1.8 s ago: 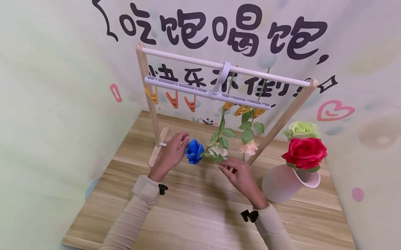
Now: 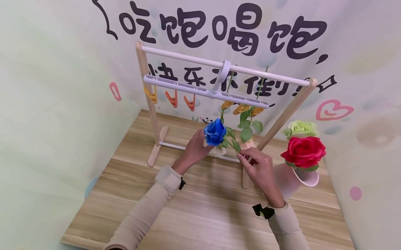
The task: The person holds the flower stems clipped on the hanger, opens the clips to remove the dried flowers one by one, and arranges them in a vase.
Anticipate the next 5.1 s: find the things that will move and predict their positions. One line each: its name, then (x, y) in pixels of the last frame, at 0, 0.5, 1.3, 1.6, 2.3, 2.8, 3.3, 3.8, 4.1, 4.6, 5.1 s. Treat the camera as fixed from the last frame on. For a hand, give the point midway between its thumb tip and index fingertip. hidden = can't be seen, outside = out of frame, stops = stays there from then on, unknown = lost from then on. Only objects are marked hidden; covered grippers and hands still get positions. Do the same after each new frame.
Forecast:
blue rose: (216, 133) (219, 127) (235, 115) (240, 113) (284, 109) (337, 101) (352, 98) (342, 105) (332, 113) (324, 122) (327, 131)
right hand: (237, 155) (240, 151) (255, 144) (260, 145) (293, 147) (332, 142) (340, 134) (330, 139) (324, 143) (316, 153) (313, 159)

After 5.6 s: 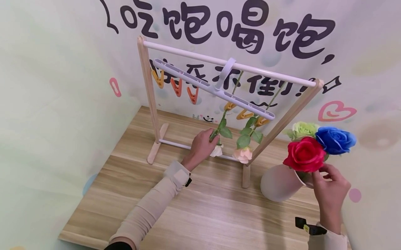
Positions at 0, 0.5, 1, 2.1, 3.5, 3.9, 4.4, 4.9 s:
blue rose: (335, 140) (337, 148) (335, 158) (325, 166) (328, 181) stops
right hand: (315, 164) (314, 169) (316, 171) (336, 165) (239, 124) (229, 117) (229, 112) (229, 105)

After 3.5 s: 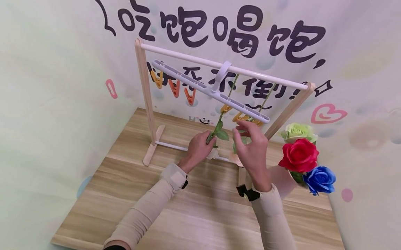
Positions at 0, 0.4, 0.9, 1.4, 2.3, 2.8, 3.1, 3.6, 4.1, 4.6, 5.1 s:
cream white rose: (213, 152) (212, 149) (213, 151) (212, 149) (211, 148) (210, 148) (209, 149) (205, 155) (201, 164) (197, 169) (194, 174)
left hand: (213, 140) (213, 140) (214, 140) (214, 140) (212, 140) (212, 140) (211, 141) (208, 146) (206, 151) (203, 157) (200, 160)
right hand: (235, 125) (225, 118) (225, 113) (225, 107) (225, 105) (225, 106) stops

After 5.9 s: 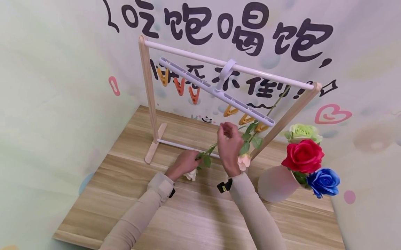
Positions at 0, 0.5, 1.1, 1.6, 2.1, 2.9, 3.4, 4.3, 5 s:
cream white rose: (190, 174) (187, 175) (184, 175) (182, 176) (179, 176) (177, 174) (188, 169) (197, 152) (206, 147)
left hand: (199, 161) (198, 161) (195, 162) (194, 165) (193, 166) (191, 164) (193, 165) (202, 146) (193, 134)
right hand: (220, 125) (207, 149) (209, 151) (206, 156) (205, 161) (204, 162) (205, 165) (215, 164) (228, 164)

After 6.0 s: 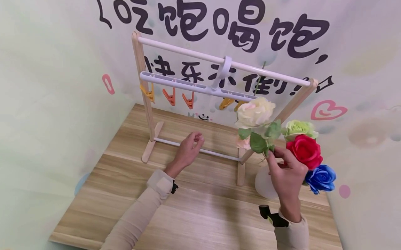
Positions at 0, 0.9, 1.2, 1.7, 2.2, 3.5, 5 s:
cream white rose: (256, 113) (361, 105) (378, 104) (390, 101) (378, 106) (367, 126) (323, 140)
left hand: (202, 136) (213, 136) (216, 136) (221, 136) (232, 133) (243, 130) (247, 132)
right hand: (269, 150) (330, 149) (341, 144) (352, 137) (336, 140) (323, 152) (304, 165)

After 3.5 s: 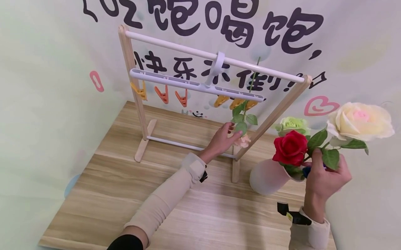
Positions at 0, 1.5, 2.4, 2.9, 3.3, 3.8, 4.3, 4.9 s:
cream white rose: (360, 123) (316, 137) (314, 146) (316, 148) (318, 152) (324, 177) (320, 165) (317, 159)
peach pink rose: (242, 141) (242, 143) (239, 146) stops
left hand: (237, 128) (241, 130) (239, 135) stops
right hand: (317, 149) (298, 162) (296, 164) (296, 166) (300, 170) (313, 180) (304, 171) (300, 166)

